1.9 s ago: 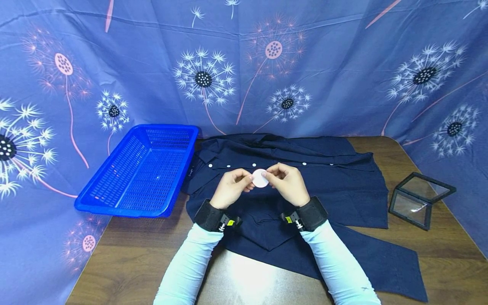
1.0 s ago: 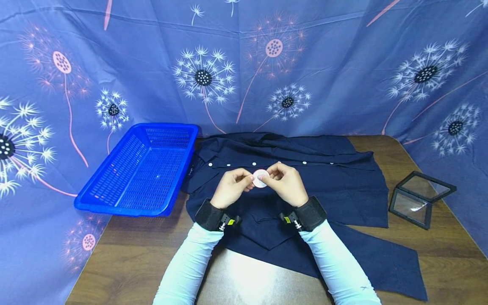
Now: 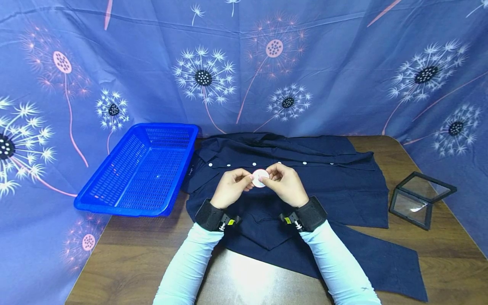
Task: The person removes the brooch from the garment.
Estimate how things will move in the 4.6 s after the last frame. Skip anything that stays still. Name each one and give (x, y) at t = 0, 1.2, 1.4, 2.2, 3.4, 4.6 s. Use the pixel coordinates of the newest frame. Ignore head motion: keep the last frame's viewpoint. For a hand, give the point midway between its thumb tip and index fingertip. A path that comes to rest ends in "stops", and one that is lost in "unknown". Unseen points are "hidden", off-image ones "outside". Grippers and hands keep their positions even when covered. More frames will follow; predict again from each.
right hand: (267, 177) (267, 177) (267, 177) (267, 178) (266, 176) (271, 168)

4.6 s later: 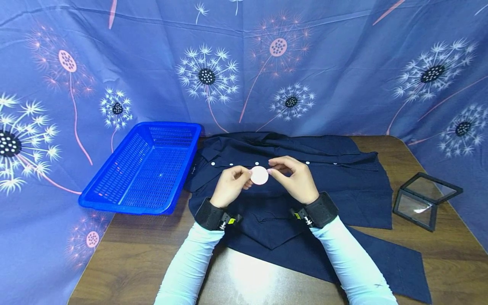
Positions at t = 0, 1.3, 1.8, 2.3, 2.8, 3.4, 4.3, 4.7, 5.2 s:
round red pin brooch: (259, 175) (258, 175) (258, 175) (259, 174) (261, 173) (276, 166) (319, 163) (340, 163) (364, 166)
left hand: (256, 176) (255, 175) (255, 175) (257, 174) (256, 174) (251, 173) (241, 172) (238, 178) (236, 184)
right hand: (274, 168) (270, 177) (271, 178) (271, 178) (274, 176) (290, 170) (332, 166) (355, 166) (378, 170)

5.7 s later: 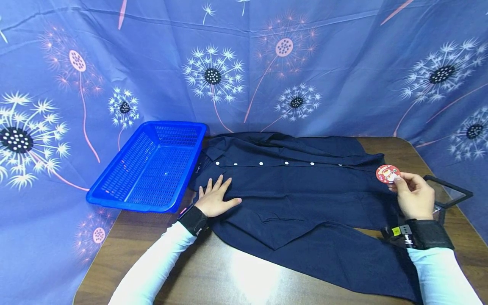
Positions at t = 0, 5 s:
round red pin brooch: (388, 174) (427, 209)
black-framed clear display case: (441, 200) (425, 205)
right hand: (406, 178) (467, 188)

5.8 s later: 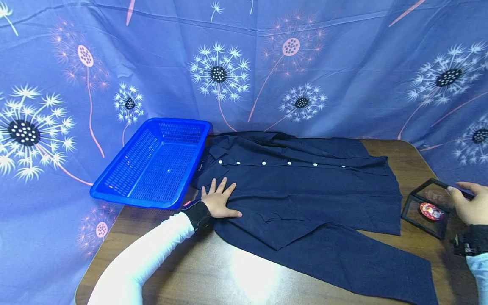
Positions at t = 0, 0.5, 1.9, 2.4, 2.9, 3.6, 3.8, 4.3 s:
black-framed clear display case: (431, 207) (430, 207) (428, 210) hidden hidden (422, 213) stops
right hand: (471, 188) (460, 185) (456, 192) unknown

